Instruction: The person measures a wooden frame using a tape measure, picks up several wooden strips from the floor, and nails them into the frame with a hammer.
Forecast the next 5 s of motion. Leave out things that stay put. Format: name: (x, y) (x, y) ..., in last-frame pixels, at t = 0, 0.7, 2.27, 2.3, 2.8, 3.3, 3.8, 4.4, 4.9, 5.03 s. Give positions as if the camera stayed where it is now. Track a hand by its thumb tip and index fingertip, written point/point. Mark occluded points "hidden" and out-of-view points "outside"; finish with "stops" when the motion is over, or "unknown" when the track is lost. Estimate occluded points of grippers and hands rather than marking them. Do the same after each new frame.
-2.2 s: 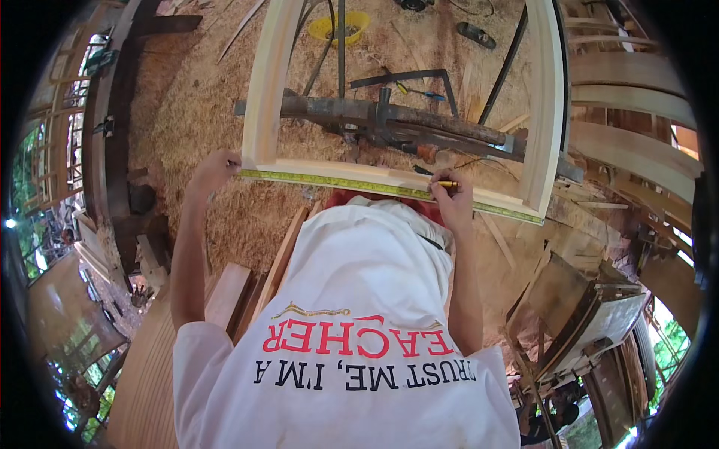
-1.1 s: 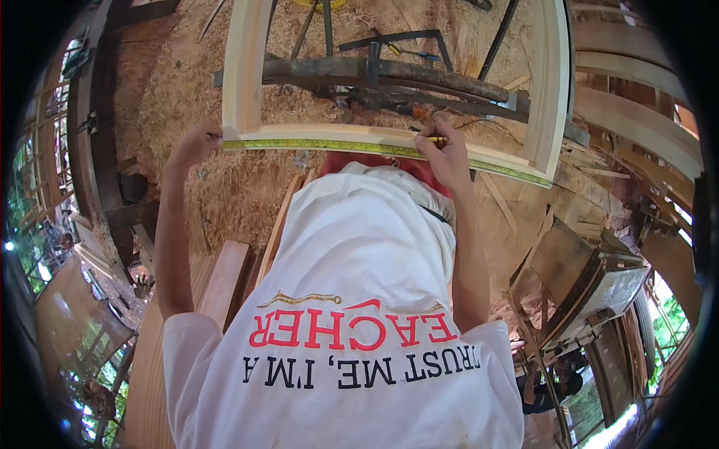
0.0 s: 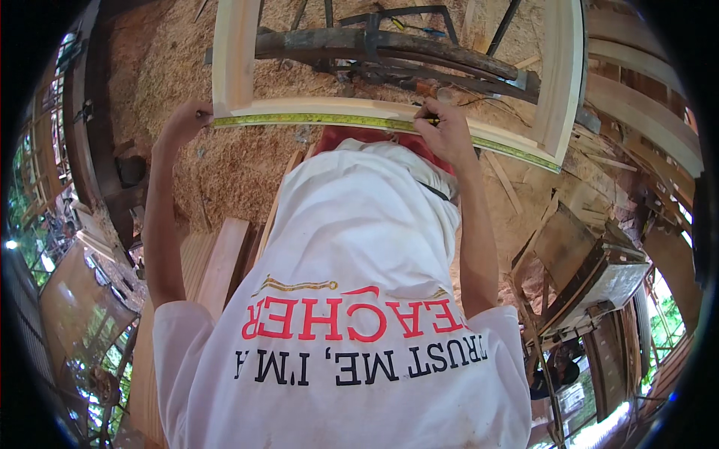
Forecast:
yellow tape measure: (368, 121) (366, 121) (378, 130) (377, 132) (369, 132) (249, 127) (245, 82) (229, 10) outside outside
left hand: (209, 119)/(215, 112) (209, 118)/(215, 109) (203, 133)/(202, 131) (201, 135)/(200, 133) (215, 123)/(216, 119) (148, 113)/(148, 110) outside unknown
right hand: (416, 123)/(420, 119) (415, 119)/(420, 117) (560, 159)/(558, 166) (560, 159)/(558, 165) (567, 175)/(560, 176) (484, 210)/(478, 206) (346, 178)/(346, 177) (271, 145)/(269, 144) (250, 150)/(250, 158) (245, 156)/(247, 167)

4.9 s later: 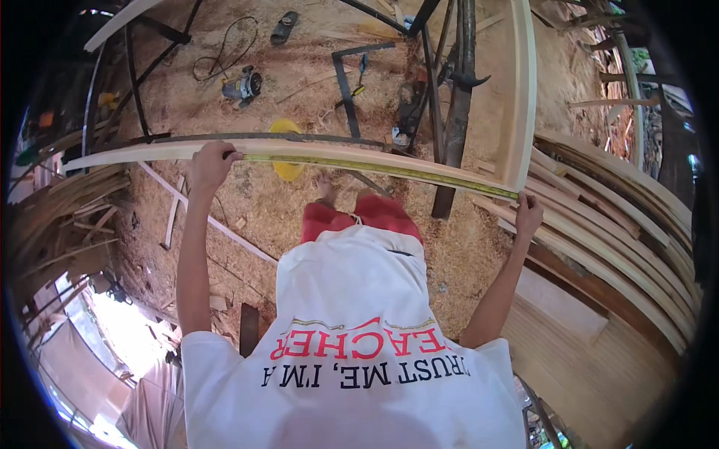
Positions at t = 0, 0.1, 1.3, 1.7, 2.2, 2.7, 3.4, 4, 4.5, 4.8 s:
yellow tape measure: (376, 167) (376, 167) (359, 161) (363, 162) (360, 163) (357, 161) (364, 164) (282, 155) (219, 147) (206, 152)
yellow and black pencil: hidden hidden hidden (403, 162) (396, 160) (392, 160) hidden hidden (229, 134) (203, 141)
left hand: (239, 154)/(232, 152) (241, 154)/(232, 154) (239, 148)/(229, 144) (240, 149)/(231, 146) (238, 148)/(229, 146) (239, 147)/(229, 145) (242, 149)/(231, 147) (154, 158)/(143, 158) (143, 152)/(135, 152) (142, 157)/(133, 156)
right hand: (521, 193)/(522, 198) (529, 195)/(532, 198) (497, 168)/(497, 166) (393, 163)/(396, 159) (387, 162)/(390, 159) (387, 163)/(388, 159) (443, 145)/(444, 143) (425, 140)/(425, 140) (222, 136)/(224, 131) (198, 142)/(200, 139)

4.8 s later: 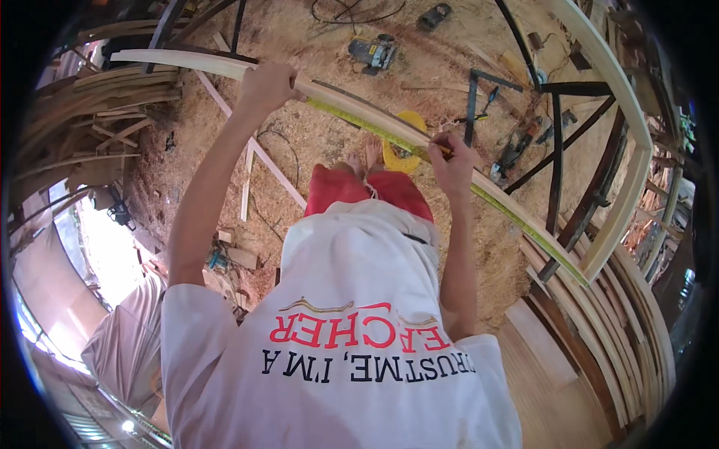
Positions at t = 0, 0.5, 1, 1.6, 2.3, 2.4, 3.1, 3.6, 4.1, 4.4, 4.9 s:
yellow tape measure: (421, 153) (384, 133) (379, 131) (413, 150) (256, 82) (237, 76) (180, 56) (165, 59) stops
yellow and black pencil: (443, 148) (402, 133) (403, 135) (448, 138) (353, 70) (316, 56) (164, 33) (156, 40) (140, 39) (139, 43) (143, 46)
left hand: (303, 98)/(284, 87) (305, 98)/(287, 86) (305, 98)/(287, 86) (306, 102)/(285, 92) (143, 66)/(137, 62) (135, 65)/(129, 63) (139, 53)/(135, 48) (121, 61)/(120, 60) (123, 55)/(123, 53) stops
right hand: (433, 144)/(434, 141) (392, 133)/(395, 129) (394, 137)/(398, 131) (436, 131)/(437, 130) (343, 65)/(347, 65) (307, 56)/(310, 56) (160, 40)/(164, 38) (151, 45)/(153, 45) (134, 45)/(138, 43) (133, 50)/(137, 48) (139, 52)/(142, 49)

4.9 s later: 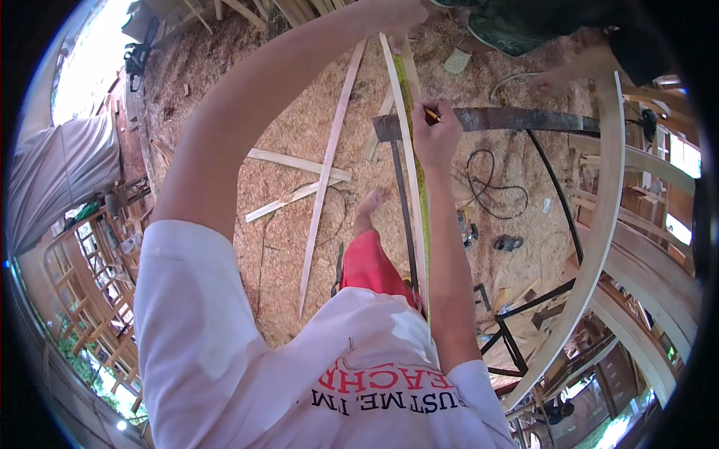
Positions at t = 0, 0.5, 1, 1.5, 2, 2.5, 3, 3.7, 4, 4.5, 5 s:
yellow tape measure: (418, 174) (419, 179) (414, 173) (435, 305) (422, 349) (398, 384) (392, 401) (371, 416) (378, 428) (393, 429) (423, 429)
yellow and black pencil: (431, 113) (429, 113) (460, 176) hidden hidden hidden hidden hidden hidden hidden hidden
left hand: (399, 30)/(399, 24) (396, 30)/(393, 21) (391, 35)/(400, 20) (431, 124)/(437, 113) (445, 323)/(449, 310) (404, 373)/(404, 364) (396, 392)/(394, 386) (382, 416)/(381, 412) (383, 429)/(384, 426) (398, 430)/(398, 427) (428, 428)/(428, 425)
right hand: (418, 106)/(422, 108) (415, 105)/(421, 107) (450, 168)/(451, 165) (424, 336)/(434, 336) (411, 363)/(412, 363) (393, 397)/(390, 397) (393, 411)/(388, 409) (369, 418)/(365, 415) (379, 428)/(377, 425) (394, 429)/(394, 427) (424, 429)/(423, 427)

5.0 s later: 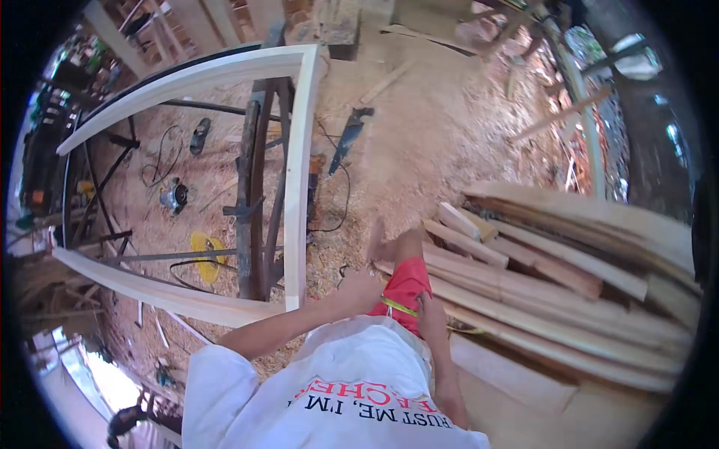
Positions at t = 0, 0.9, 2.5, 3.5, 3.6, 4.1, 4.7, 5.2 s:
yellow tape measure: (401, 308) (416, 63) (274, 18) (206, 87) (204, 92) (227, 95) (215, 102) (203, 105)
left hand: (372, 298)/(368, 295) (384, 74)/(379, 82) (283, 64)/(277, 70) (294, 75)/(297, 79) (300, 71)/(310, 73) (321, 69)/(344, 67) (168, 92)/(163, 109) (134, 105)/(128, 118)
right hand: (421, 302)/(420, 300) (438, 48)/(435, 45) outside (139, 101)/(141, 105) (140, 104)/(142, 107) (151, 97)/(154, 98) (137, 111)/(139, 113) (124, 128)/(126, 131)

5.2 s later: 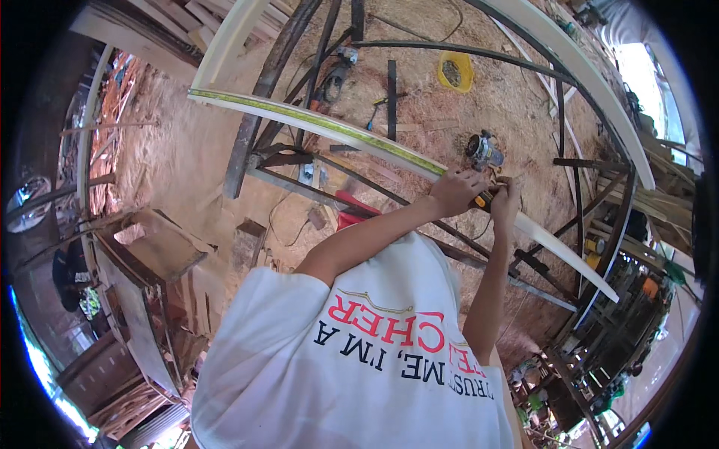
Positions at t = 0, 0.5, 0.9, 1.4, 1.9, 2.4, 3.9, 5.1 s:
yellow tape measure: (357, 135) (341, 131) (343, 133) (330, 129) (328, 128) (329, 127) (420, 168) (432, 175)
yellow and black pencil: (500, 184) (437, 158) (364, 135) (333, 133) (329, 134) (327, 133) (511, 215) hidden
left hand: (474, 206)/(486, 185) (479, 204)/(482, 191) (480, 203)/(482, 193) (486, 199)/(488, 193) (487, 197)/(487, 194) (486, 199)/(486, 195) (541, 236)/(549, 232) (544, 238)/(551, 233)
right hand: (500, 186)/(497, 180) (481, 182)/(479, 165) (352, 131)/(355, 123) (324, 135)/(327, 131) (321, 136)/(328, 133) (320, 136)/(327, 132) (502, 214)/(507, 211) (521, 231)/(528, 228)

